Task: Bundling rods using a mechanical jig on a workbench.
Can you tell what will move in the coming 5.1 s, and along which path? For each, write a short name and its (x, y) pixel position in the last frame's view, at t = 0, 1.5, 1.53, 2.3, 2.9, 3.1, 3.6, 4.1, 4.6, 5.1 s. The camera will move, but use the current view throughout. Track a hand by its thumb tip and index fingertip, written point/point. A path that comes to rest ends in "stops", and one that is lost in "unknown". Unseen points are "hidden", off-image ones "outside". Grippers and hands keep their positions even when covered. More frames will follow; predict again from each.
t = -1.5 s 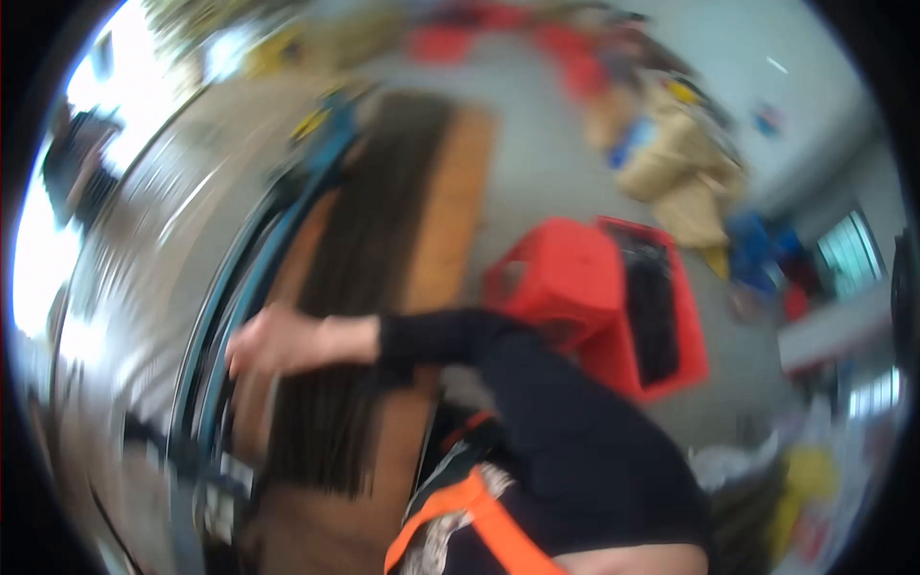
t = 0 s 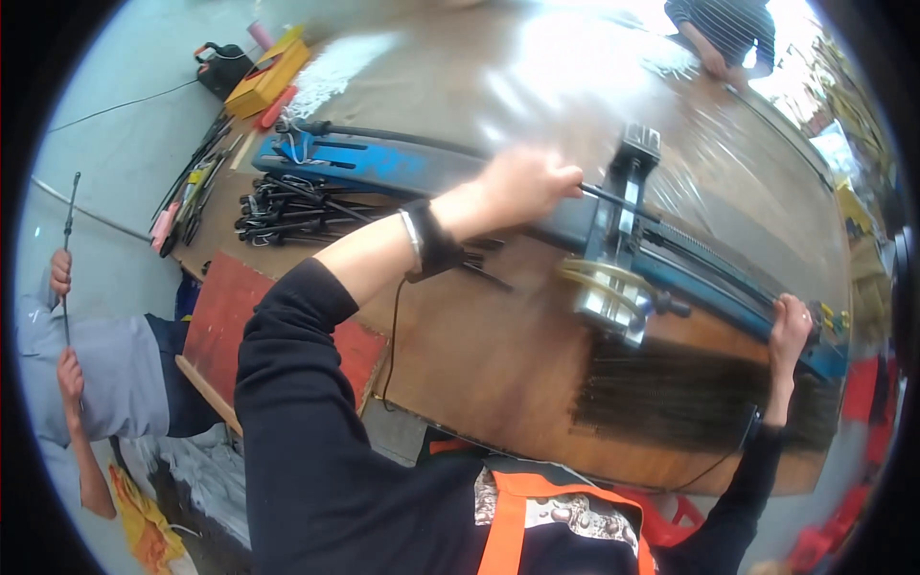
black rod with collar: (553, 180) (515, 168) (517, 170) (527, 34) stops
black rod with collar: (402, 252) (402, 252) (402, 252) (389, 256) (434, 304) (438, 314) (540, 211) (576, 178) (530, 143) (486, 163)
long coil spring: hidden hidden hidden hidden (691, 395) (695, 403) (751, 359) (788, 323) (768, 311) (749, 335)
left hand: (567, 189)/(563, 186) (591, 182)/(575, 178) (591, 181)/(575, 178) (492, 271)/(486, 259) (565, 366)/(555, 356) (574, 380)/(563, 369) (676, 283)/(720, 279) (719, 268)/(754, 268) (676, 211)/(712, 210) (623, 218)/(676, 226)
right hand: (782, 302)/(783, 299) (682, 307)/(690, 288) (678, 306)/(685, 288) (616, 372)/(628, 364) (606, 380)/(610, 376) (612, 388)/(618, 379) (750, 353)/(757, 341) (796, 324)/(809, 315) (761, 328)/(766, 311) (715, 312)/(730, 298)

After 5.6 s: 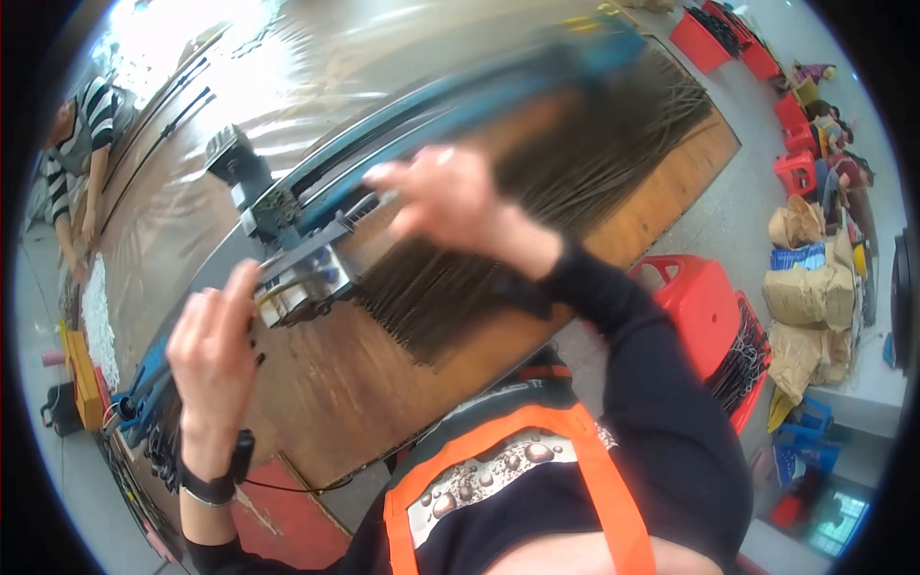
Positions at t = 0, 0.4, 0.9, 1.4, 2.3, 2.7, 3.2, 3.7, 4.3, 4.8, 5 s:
black rod with collar: (223, 305) (95, 356) (128, 402) (164, 350) (204, 302) (208, 269) (221, 263) (151, 270) hidden hidden hidden
black rod with collar: hidden (203, 443) (203, 443) (203, 443) hidden hidden hidden hidden (201, 454) (254, 433) (296, 418)
long coil spring: (431, 180) (198, 147) (117, 192) (379, 136) (443, 119) hidden hidden hidden hidden hidden hidden
left hand: (231, 298)/(243, 254) (96, 331)/(89, 316) (127, 380)/(117, 367) (181, 319)/(182, 307) (256, 246)/(256, 255) (242, 235)/(238, 243) (250, 225)/(242, 236) (181, 241)/(179, 239) (246, 398)/(234, 401) (328, 389)/(314, 399) (353, 376)/(342, 387)
right hand: (382, 212)/(373, 181) (288, 174)/(279, 171) (225, 242)/(219, 234) (477, 74)/(473, 74) (536, 92)/(536, 86) (466, 135)/(446, 106) (415, 219)/(396, 199) (432, 353)/(417, 332) (425, 392)/(421, 382) (457, 368)/(449, 365) (414, 346)/(408, 332)

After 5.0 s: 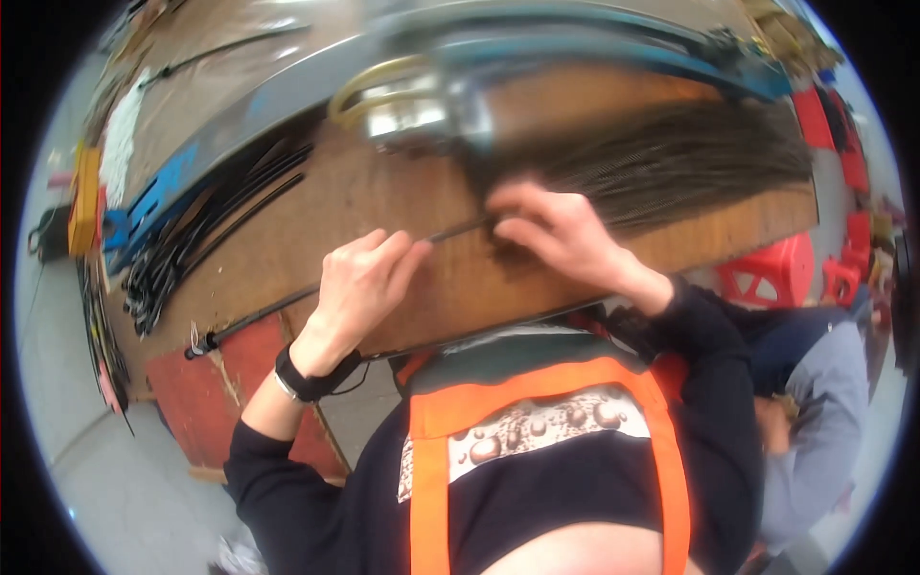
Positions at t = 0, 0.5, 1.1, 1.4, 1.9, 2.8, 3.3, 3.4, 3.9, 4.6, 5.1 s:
black rod with collar: (338, 280) (428, 234) outside (588, 23) (474, 9) hidden hidden hidden hidden (109, 202) (100, 178)
long coil spring: (604, 194) (611, 169) (695, 79) (665, 106) (652, 86) outside outside outside outside (531, 17) (535, 8)
left hand: (414, 250)/(396, 259) (444, 218)/(430, 227) (489, 34)/(578, 4) (462, 71)/(527, 40) (394, 85)/(447, 40) unknown
right hand: (503, 235)/(501, 217) (510, 204)/(511, 177) (669, 72)/(684, 48) (590, 53)/(602, 17) (579, 77)/(583, 44) outside (306, 46)/(301, 35) (301, 30)/(295, 19) outside (681, 40)/(683, 37) (668, 18)/(671, 15)

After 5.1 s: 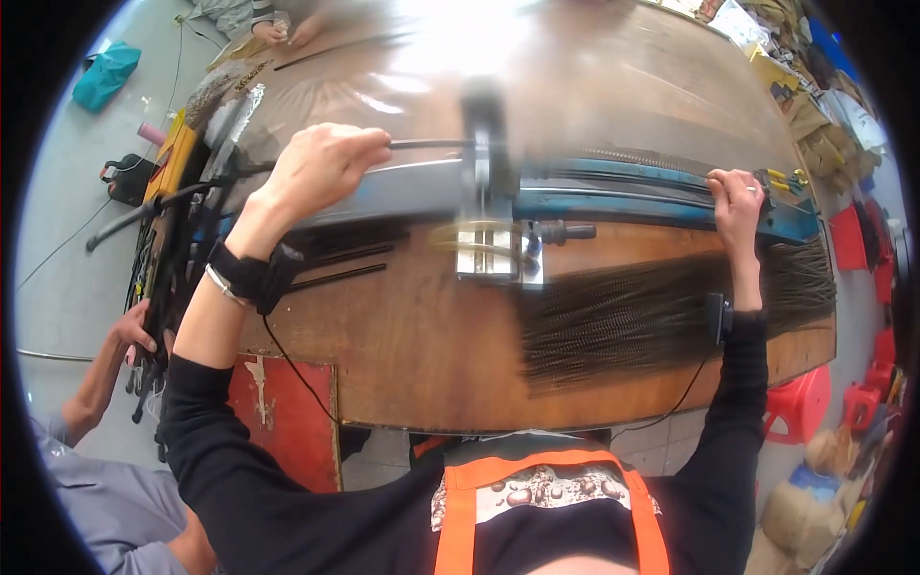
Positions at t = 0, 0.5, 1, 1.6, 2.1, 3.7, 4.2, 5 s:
black rod with collar: (302, 158) (300, 168) (347, 167) (401, 183) (410, 166) hidden hidden hidden
black rod with collar: hidden hidden hidden hidden hidden (356, 329) (397, 345) (458, 329)
long coil spring: (618, 155) (624, 163) (615, 161) (630, 176) hidden hidden hidden hidden
left hand: (378, 137)/(372, 135) (375, 160)/(369, 154) (421, 161)/(421, 159) (488, 173)/(472, 176) (473, 162)/(454, 169) (420, 289)/(412, 286) (457, 331)/(449, 328) (500, 331)/(496, 328)
right hand: (715, 174)/(718, 172) (698, 180)/(702, 178) (712, 179)/(713, 176) (709, 191)/(704, 180) (704, 192)/(701, 168) (564, 396)/(555, 390) (559, 345)/(559, 331) (565, 336)/(568, 310)

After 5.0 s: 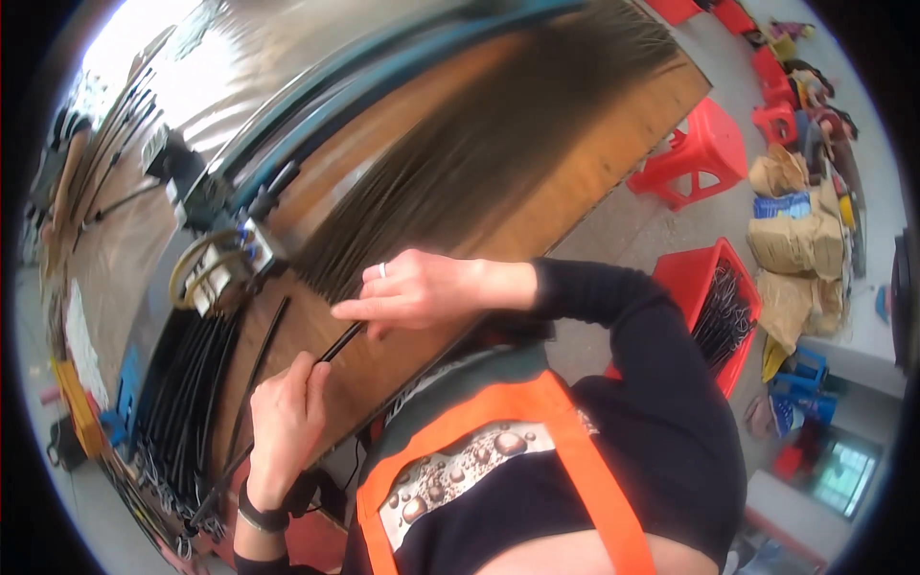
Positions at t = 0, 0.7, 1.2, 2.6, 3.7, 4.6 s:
black rod with collar: (280, 410) (240, 146) (160, 161) (64, 415) (120, 427) (143, 345)
long coil spring: (453, 252) (495, 45) (392, 18) (120, 158) (258, 151) (348, 91)
left hand: (315, 377)/(311, 376) (302, 127)/(326, 87) (195, 176)/(210, 112) (63, 396)/(57, 382) (124, 397)/(118, 387) (178, 275)/(172, 288)
right hand: (376, 327)/(352, 306) (489, 56)/(491, 20) (411, 118)/(401, 54) (332, 130)/(320, 120) (349, 57)/(343, 58) (460, 44)/(456, 31)

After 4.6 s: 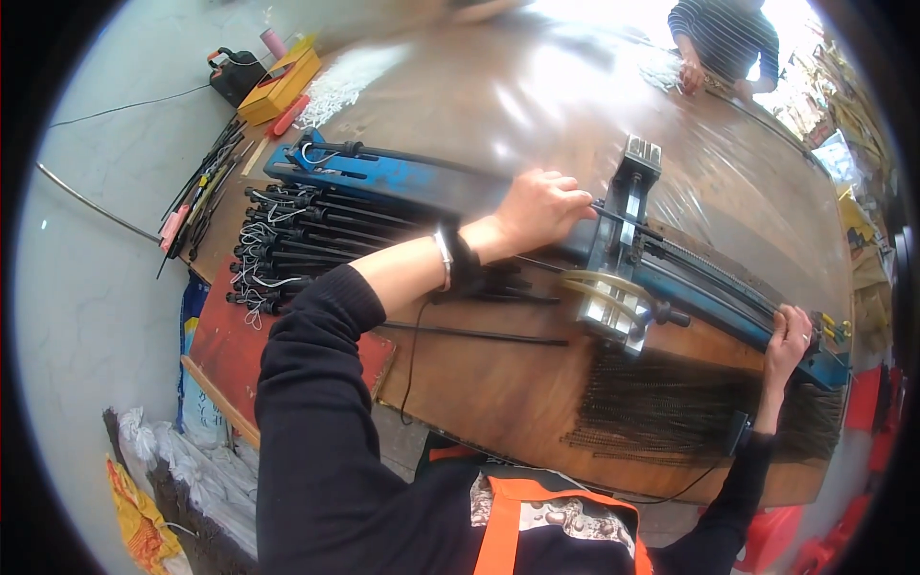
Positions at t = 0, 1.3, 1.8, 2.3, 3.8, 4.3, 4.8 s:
black rod with collar: (510, 183) (474, 126) hidden hidden hidden hidden hidden
black rod with collar: (424, 331) (424, 331) (455, 325) hidden (663, 236) (656, 241) (547, 97)
long coil spring: hidden hidden hidden hidden (770, 322) (771, 364) (740, 172)
left hand: (594, 210)/(578, 205) (517, 134)/(523, 127) (519, 345)/(515, 336) (534, 388)/(529, 379) (689, 275)/(715, 275) (682, 269)/(715, 275) (606, 110)/(625, 97)
right hand: (779, 311)/(784, 302) (590, 437)/(596, 424) (616, 400)/(614, 390) (611, 394)/(607, 380) (763, 318)/(774, 306) (748, 336)/(764, 318) (755, 322)/(761, 304)

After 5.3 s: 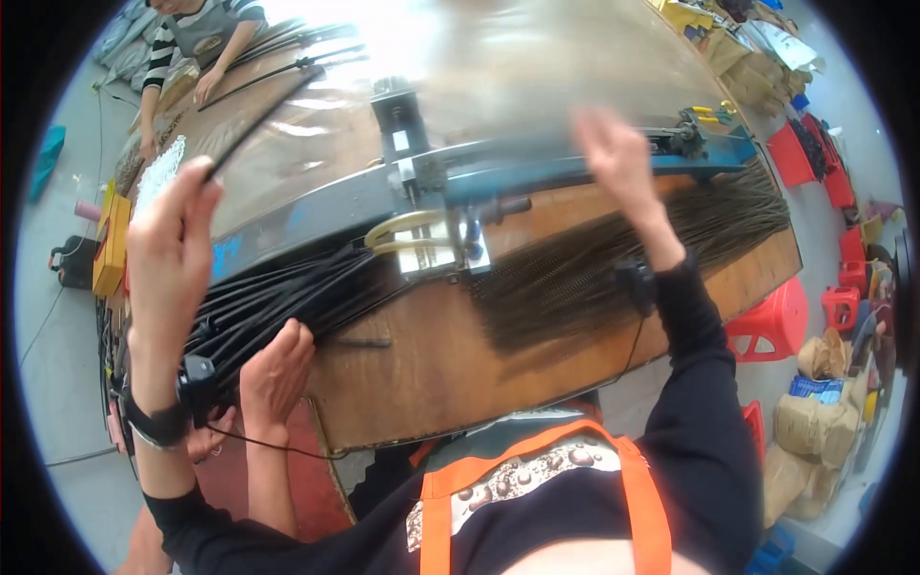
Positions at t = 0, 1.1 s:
black rod with collar: (180, 208) (300, 244)
long coil spring: (417, 57) (508, 169)
left hand: (210, 182)/(204, 161) (313, 246)/(331, 210)
right hand: (584, 129)/(587, 111) (528, 170)/(533, 144)

